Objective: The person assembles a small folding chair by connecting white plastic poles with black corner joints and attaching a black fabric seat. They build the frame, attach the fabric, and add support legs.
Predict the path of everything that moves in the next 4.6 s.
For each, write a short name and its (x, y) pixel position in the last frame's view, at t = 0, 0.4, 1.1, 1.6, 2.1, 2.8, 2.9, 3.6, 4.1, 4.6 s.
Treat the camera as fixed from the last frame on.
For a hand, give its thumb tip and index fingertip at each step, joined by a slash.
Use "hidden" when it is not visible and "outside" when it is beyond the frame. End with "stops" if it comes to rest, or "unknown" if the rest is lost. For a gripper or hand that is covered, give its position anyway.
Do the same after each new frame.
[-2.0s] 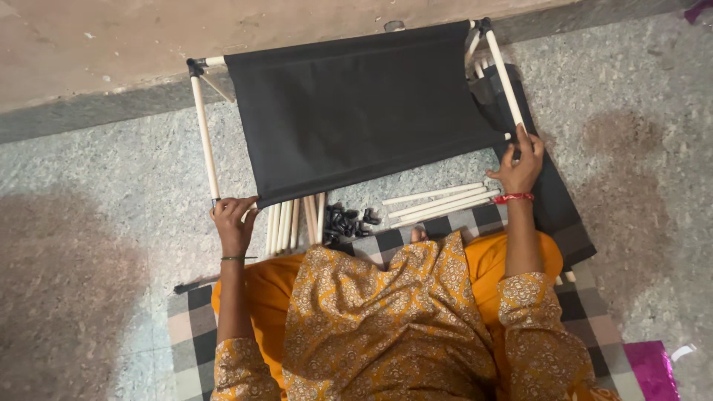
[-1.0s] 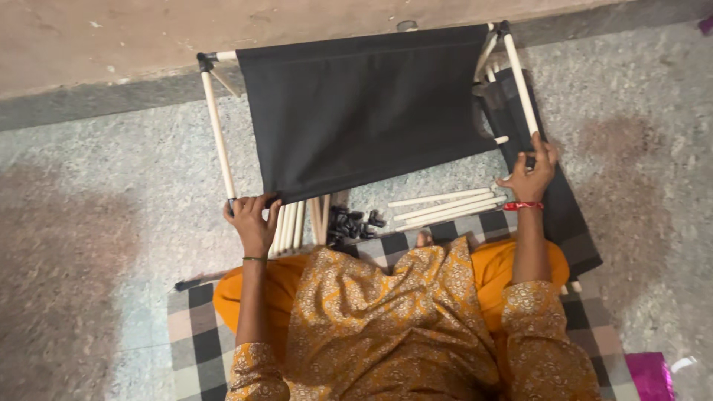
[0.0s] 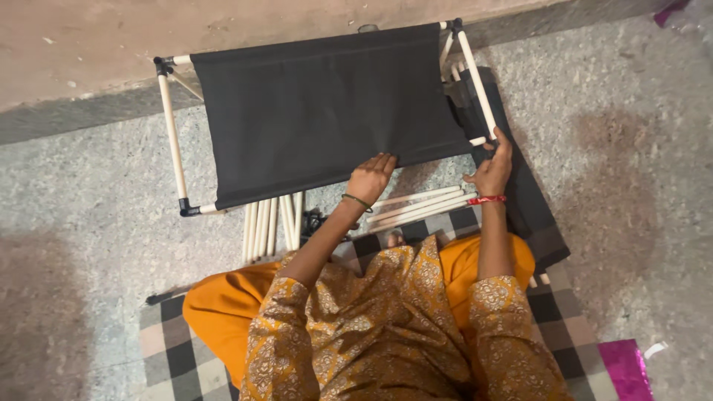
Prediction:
pole frame with black fabric seat: (328, 111) (329, 120) (321, 128) (328, 124) (330, 124) (328, 124) (326, 125) (321, 126) (325, 120) (316, 127)
right hand: (486, 167)/(493, 129) (479, 154)/(504, 124) (476, 152)/(502, 124) (478, 152)/(504, 121) (484, 146)/(508, 120) (472, 154)/(522, 110) (481, 153)/(520, 121) (490, 148)/(500, 114) (477, 150)/(488, 115) (482, 143)/(493, 108)

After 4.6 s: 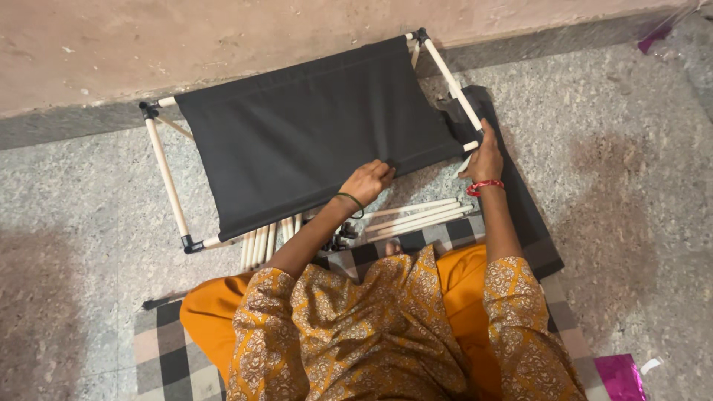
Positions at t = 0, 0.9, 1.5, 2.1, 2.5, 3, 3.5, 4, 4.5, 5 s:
pole frame with black fabric seat: (316, 134) (324, 132) (328, 127) (324, 116) (322, 115) (330, 117) (322, 119) (321, 128) (318, 127) (328, 138)
left hand: (387, 178)/(391, 168) (386, 178)/(393, 167) (200, 217)/(157, 225) (200, 202)/(173, 190) (179, 203)/(178, 190) (191, 194)/(203, 196) (185, 188)/(179, 172) (179, 184)/(193, 203) (175, 182)/(195, 191) (156, 198)/(178, 194)
right hand: (476, 151)/(486, 118) (482, 138)/(487, 131) (479, 165)/(490, 145) (484, 135)/(484, 124) (471, 135)/(481, 115) (479, 142)/(480, 135) (468, 155)/(475, 152) (454, 129)/(456, 139) (475, 115)/(450, 136) (499, 140)/(456, 140)

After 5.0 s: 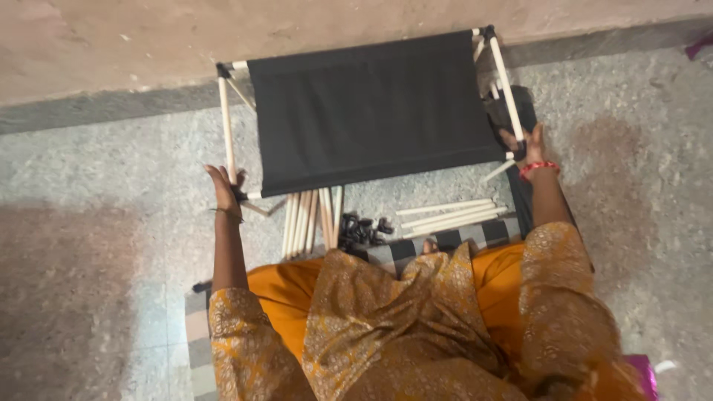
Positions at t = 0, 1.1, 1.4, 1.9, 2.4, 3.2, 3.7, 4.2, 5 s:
pole frame with black fabric seat: (372, 113) (379, 100) (372, 102) (365, 94) (376, 107) (363, 102) stops
left hand: (207, 166)/(222, 166) (238, 152)/(245, 166) (242, 150)/(238, 161) (242, 134)/(207, 125) (224, 87)/(200, 58) (210, 65)/(198, 49) (211, 69)/(200, 51) (215, 62)/(200, 53) (241, 54)/(203, 64)
right hand: (542, 118)/(496, 118) (497, 118)/(511, 114) (493, 127)/(495, 117) (499, 121)/(514, 107) (462, 14)/outside (476, 16)/outside (478, 10)/outside (484, 15)/(484, 0) (469, 9)/outside

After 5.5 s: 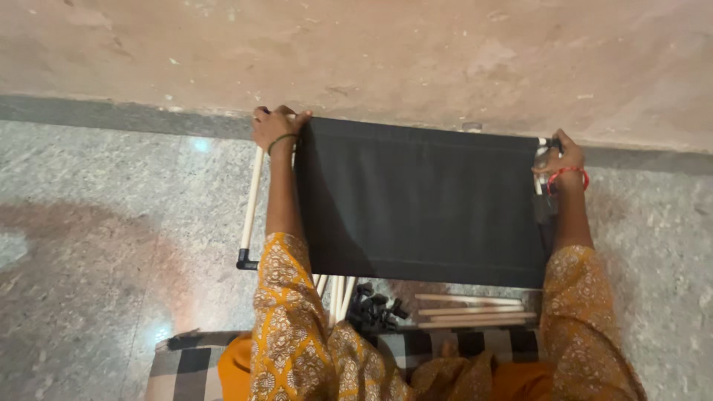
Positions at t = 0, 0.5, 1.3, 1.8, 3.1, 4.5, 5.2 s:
pole frame with black fabric seat: (417, 204) (418, 211) (425, 220) (429, 219) (428, 219) (435, 213) (435, 213)
left hand: (310, 113)/(290, 113) (301, 114)/(268, 94) (261, 251)/(253, 238) (282, 260)/(246, 247) (254, 255)/(245, 242) (343, 297)/(324, 295) (346, 307)/(332, 302)
right hand: (550, 141)/(557, 124) (548, 161)/(576, 129) (579, 280)/(574, 265) (569, 279)/(566, 269) (575, 282)/(579, 268) (487, 323)/(492, 306) (477, 330)/(483, 306)

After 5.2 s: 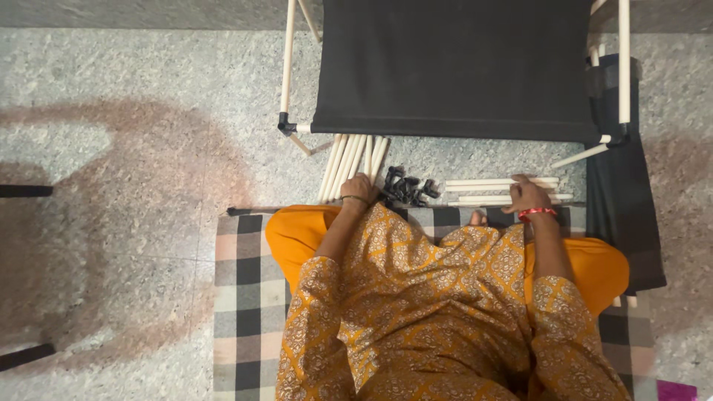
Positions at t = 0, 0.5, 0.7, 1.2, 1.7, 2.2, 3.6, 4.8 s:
white plastic pole: (377, 165) (421, 180) (454, 173) (517, 155) (703, 166) (707, 107) outside (708, 99)
white plastic pole: (369, 163) (419, 177) (453, 171) (520, 154) (467, 117) (463, 120) (464, 120) (519, 102)
white plastic pole: (359, 163) (410, 174) (439, 172) (485, 160) (455, 112) (447, 117) (445, 118) (471, 122)
left hand: (374, 184)/(360, 182) (402, 195)/(392, 180) (437, 195)/(427, 180) (487, 178)/(482, 170) (419, 114)/(430, 101) (420, 126)/(428, 110) (420, 126)/(429, 110) (456, 140)/(451, 101)
right hand: (504, 198)/(513, 176) (493, 186)/(493, 173) (463, 196)/(462, 179) (472, 185)/(475, 177) (626, 144)/(643, 136) (636, 129)/(647, 120) outside/(694, 111) (487, 124)/(480, 122)

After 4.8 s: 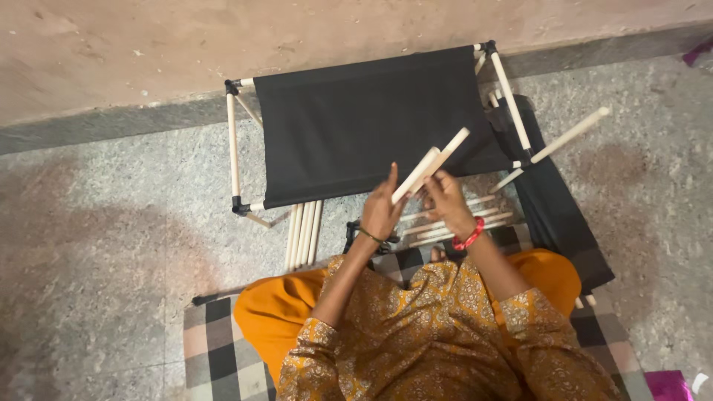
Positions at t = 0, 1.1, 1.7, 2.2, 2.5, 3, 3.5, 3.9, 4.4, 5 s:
white plastic pole: (439, 160) (548, 20) outside outside outside outside (504, 5) stops
white plastic pole: (412, 178) (391, 206) (393, 203) (393, 206) (393, 208) (400, 205) (301, 109) (201, 74) (218, 51) (215, 60)
left hand: (403, 195)/(391, 164) (370, 191)/(373, 175) (374, 186)/(374, 172) (380, 189)/(374, 174) (380, 190)/(374, 175) (378, 190)/(376, 173) (302, 131)/(310, 128) (222, 73)/(218, 71) (233, 64)/(226, 66) (234, 83)/(217, 72)
right hand: (425, 177)/(419, 177) (524, 35)/(532, 28) (521, 20)/(527, 10) (515, 22)/(523, 10) (516, 23)/(526, 14) (507, 33)/(502, 42) (444, 135)/(444, 131) (423, 162)/(423, 150) (424, 162)/(421, 150) (421, 161)/(417, 149)

